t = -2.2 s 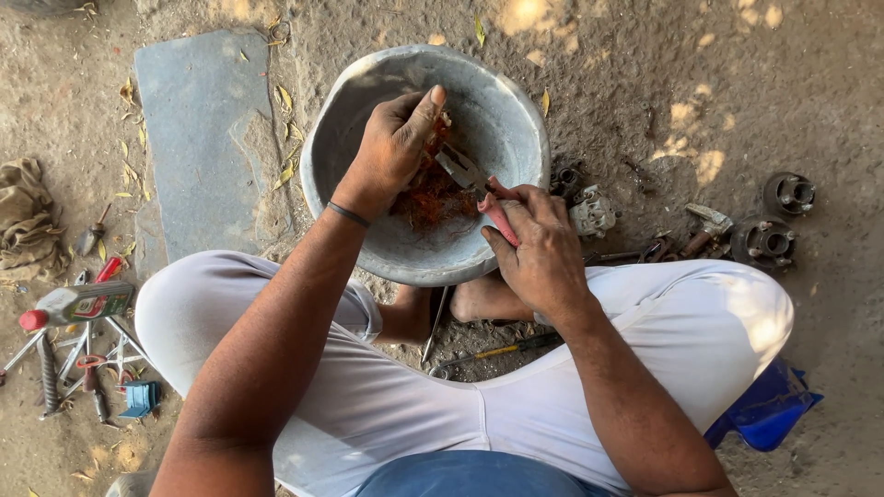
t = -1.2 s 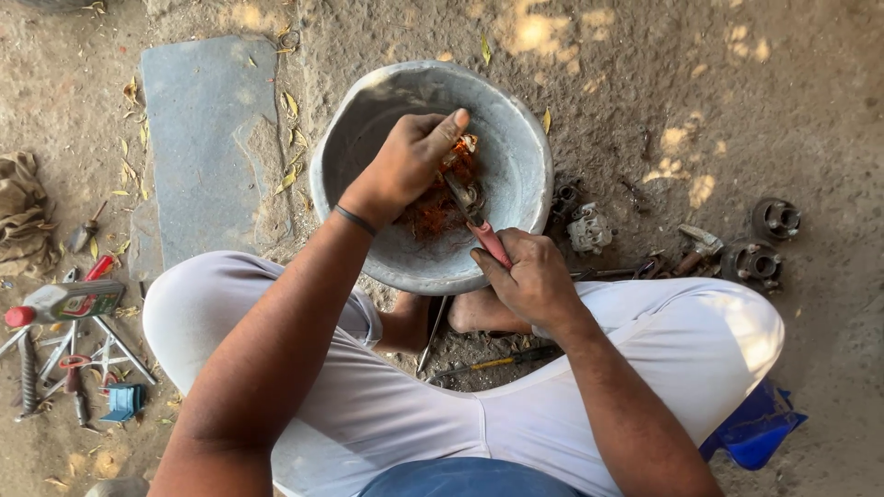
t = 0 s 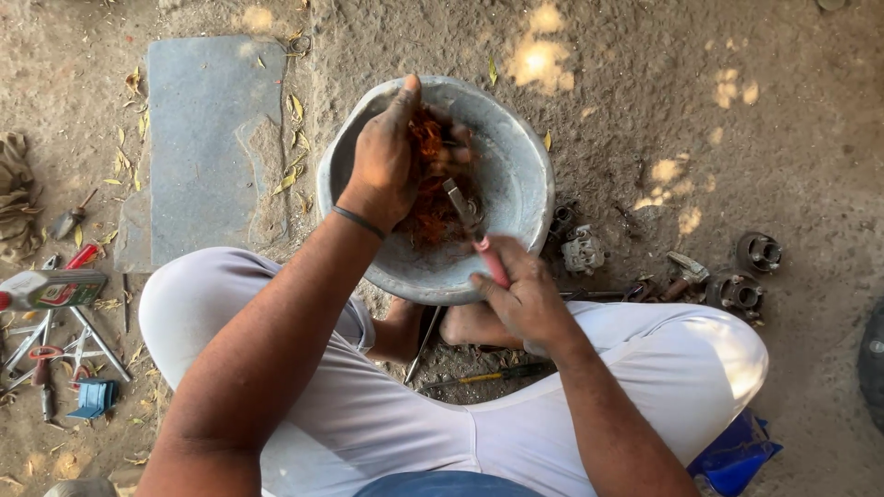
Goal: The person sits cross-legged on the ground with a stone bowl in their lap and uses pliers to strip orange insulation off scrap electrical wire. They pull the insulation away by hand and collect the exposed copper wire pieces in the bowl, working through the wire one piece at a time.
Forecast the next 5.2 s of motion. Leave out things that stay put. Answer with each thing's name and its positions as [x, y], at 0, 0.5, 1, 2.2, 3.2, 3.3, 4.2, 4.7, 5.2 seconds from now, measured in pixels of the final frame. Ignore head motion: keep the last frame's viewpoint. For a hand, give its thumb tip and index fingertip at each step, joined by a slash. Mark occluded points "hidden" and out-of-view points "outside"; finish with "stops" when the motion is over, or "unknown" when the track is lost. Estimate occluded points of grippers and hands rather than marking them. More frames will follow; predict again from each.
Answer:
pink-handled pliers: [478, 239] [485, 238] [486, 269] [472, 266] [517, 212] [515, 211] [487, 201] [483, 211] [472, 264]
small part wound with copper wire: [427, 138] [469, 181] [463, 190] [455, 186] [452, 172] [449, 170] [413, 139] [446, 160] [451, 205]
left hand: [404, 79]/[443, 113] [468, 141]/[479, 179] [458, 143]/[493, 186] [469, 134]/[494, 170] [470, 152]/[467, 167] [473, 167]/[467, 176] [418, 86]/[433, 104] [433, 104]/[450, 147] [483, 170]/[499, 182]
right hand: [470, 278]/[467, 244] [481, 278]/[496, 257] [512, 276]/[505, 309] [492, 287]/[466, 296] [504, 261]/[502, 232] [505, 263]/[498, 230] [477, 248]/[479, 211] [474, 258]/[484, 215] [498, 293]/[485, 310]

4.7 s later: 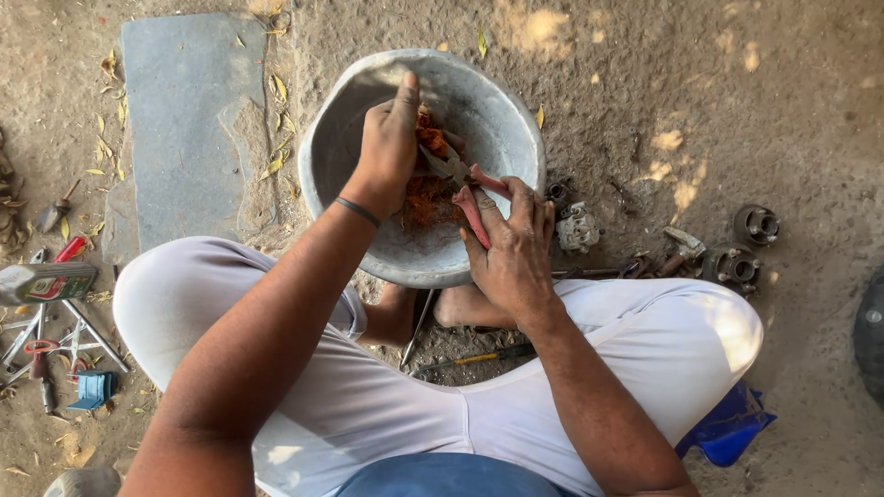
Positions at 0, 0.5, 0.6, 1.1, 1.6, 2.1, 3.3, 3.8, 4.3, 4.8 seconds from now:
pink-handled pliers: [470, 188] [457, 241] [457, 248] [446, 226] [474, 196] [476, 220] [469, 203] [459, 212] [442, 237] [471, 256]
small part wound with copper wire: [430, 135] [431, 180] [426, 180] [434, 146] [411, 120] [438, 172] [436, 133] [438, 145] [438, 159] [421, 147]
left hand: [413, 75]/[433, 121] [462, 142]/[481, 155] [449, 135]/[478, 155] [450, 80]/[469, 112] [389, 49]/[433, 93] [480, 128]/[481, 141] [417, 73]/[454, 118] [463, 109]/[458, 116] [473, 138]/[451, 156] [385, 72]/[443, 133]
right hand: [462, 236]/[470, 191] [483, 270]/[471, 288] [494, 268]/[460, 273] [473, 275]/[457, 280] [465, 243]/[471, 192] [474, 256]/[466, 248] [461, 250]/[467, 202] [454, 248]/[468, 219] [444, 278]/[440, 278] [507, 289]/[493, 323]

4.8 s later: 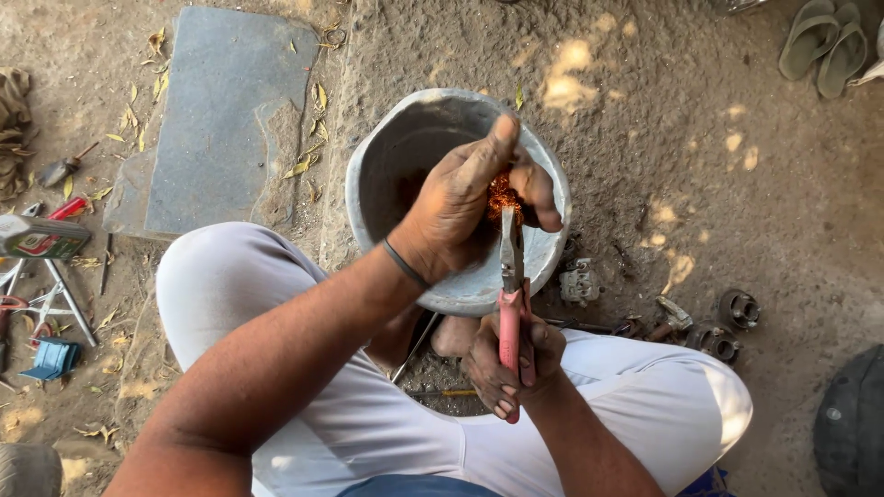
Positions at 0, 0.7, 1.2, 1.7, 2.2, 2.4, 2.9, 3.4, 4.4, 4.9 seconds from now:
pink-handled pliers: [512, 295] [490, 262] [458, 264] [407, 319] [460, 271] [466, 268] [526, 228] [525, 230] [504, 255] [514, 245]
small part wound with copper wire: [503, 193] [500, 179] [467, 181] [428, 122] [468, 147] [464, 151] [488, 163] [507, 166] [512, 169] [501, 158]
left hand: [493, 126]/[522, 184] [485, 126]/[513, 163] [471, 145]/[471, 166] [422, 73]/[428, 103] [491, 133]/[485, 144] [469, 114]/[482, 136] [500, 135]/[519, 156] [515, 193]/[530, 142] [519, 134]/[525, 196] [494, 110]/[527, 170]
right hand: [543, 332]/[524, 362] [486, 311]/[472, 319] [451, 287]/[436, 293] [397, 361]/[394, 377] [451, 307]/[431, 296] [472, 305]/[442, 288] [511, 271]/[522, 242] [512, 271]/[520, 242] [510, 293]/[484, 257] [502, 292]/[489, 271]

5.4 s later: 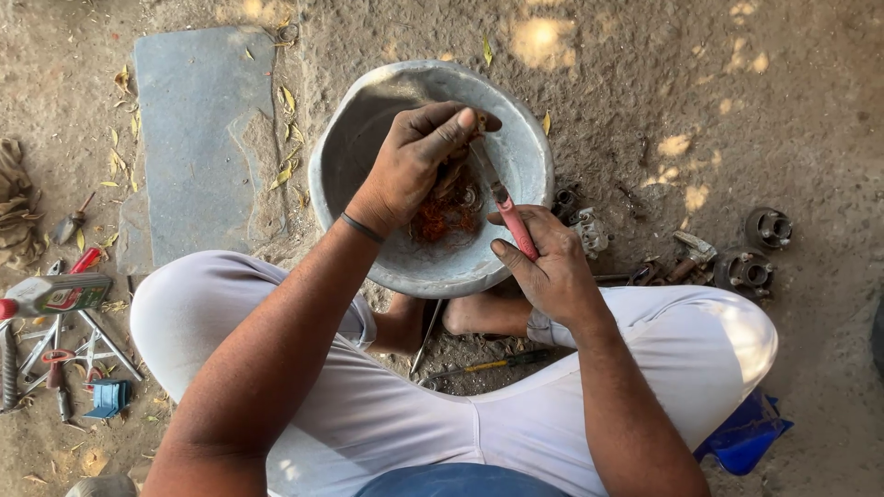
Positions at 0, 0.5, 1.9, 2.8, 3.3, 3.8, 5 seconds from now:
pink-handled pliers: [503, 202] [477, 224] [480, 222] [489, 211] [469, 215] [484, 205] [493, 202]
small part wound with copper wire: [470, 134] [454, 152] [448, 138] [469, 149] [460, 144] [473, 125] [435, 111]
left hand: [470, 116]/[491, 127] [484, 145]/[446, 151] [432, 91]/[465, 119] [481, 136]/[484, 134] [463, 109]/[481, 137] [449, 116]/[459, 117] [441, 109]/[436, 82]
right hand: [493, 245]/[496, 214] [473, 256]/[486, 258] [479, 251]/[462, 259] [485, 251]/[495, 224] [464, 254]/[471, 251] [480, 250]/[487, 241] [491, 240]/[499, 220]

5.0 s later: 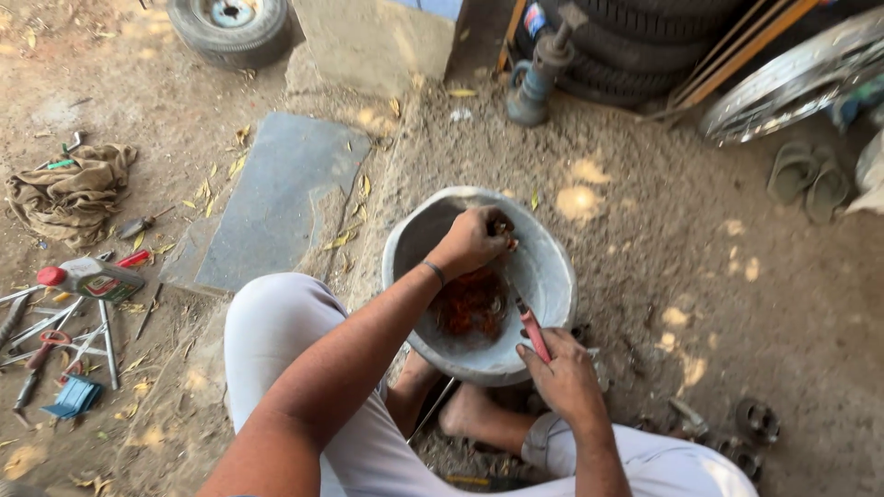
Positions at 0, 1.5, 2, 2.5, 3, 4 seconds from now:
pink-handled pliers: [529, 319] [553, 314] [546, 317] [540, 309] [544, 310] [538, 321]
small part wound with copper wire: [504, 237] [520, 244] [524, 249] [528, 244] [518, 249] [533, 248]
left hand: [510, 237]/[511, 218] [521, 252]/[539, 219] [515, 269]/[534, 236] [518, 255]/[535, 243] [545, 228]/[544, 239] [522, 239]/[544, 233]
right hand: [521, 350]/[530, 335] [543, 347]/[551, 332] [537, 349]/[545, 329] [526, 337]/[543, 345] [538, 331]/[532, 343] [533, 352]/[521, 356]

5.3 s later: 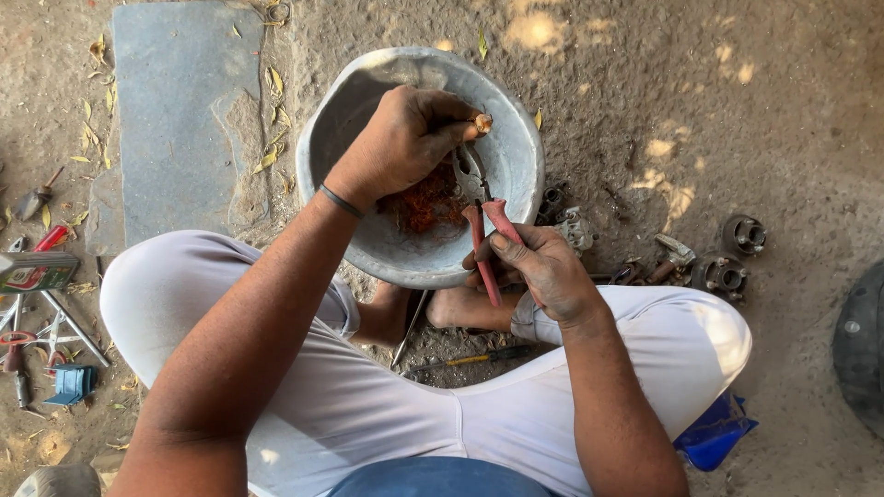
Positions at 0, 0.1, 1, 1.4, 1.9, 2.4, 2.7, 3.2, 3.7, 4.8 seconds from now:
pink-handled pliers: [482, 210] [482, 207] [462, 201] [458, 196] [446, 214] [445, 220] [479, 203] [491, 194] [487, 196] [479, 203]
small part wound with copper wire: [475, 127] [475, 122] [445, 113] [432, 110] [392, 76] [420, 100] [453, 107] [455, 108] [452, 114] [471, 117]
left hand: [473, 132]/[475, 119] [472, 129]/[473, 117] [448, 98]/[443, 109] [418, 76]/[438, 96] [375, 44]/[399, 67] [418, 74]/[425, 99] [448, 93]/[460, 96] [450, 109]/[447, 98] [439, 110]/[441, 98] [473, 128]/[474, 120]
right hand: [498, 238]/[479, 248] [497, 235]/[481, 250] [452, 229]/[466, 243] [449, 231]/[458, 239] [440, 249]/[450, 263] [454, 267]/[455, 271] [484, 244]/[471, 242] [491, 230]/[476, 231] [490, 230]/[474, 233] [473, 233]/[469, 250]

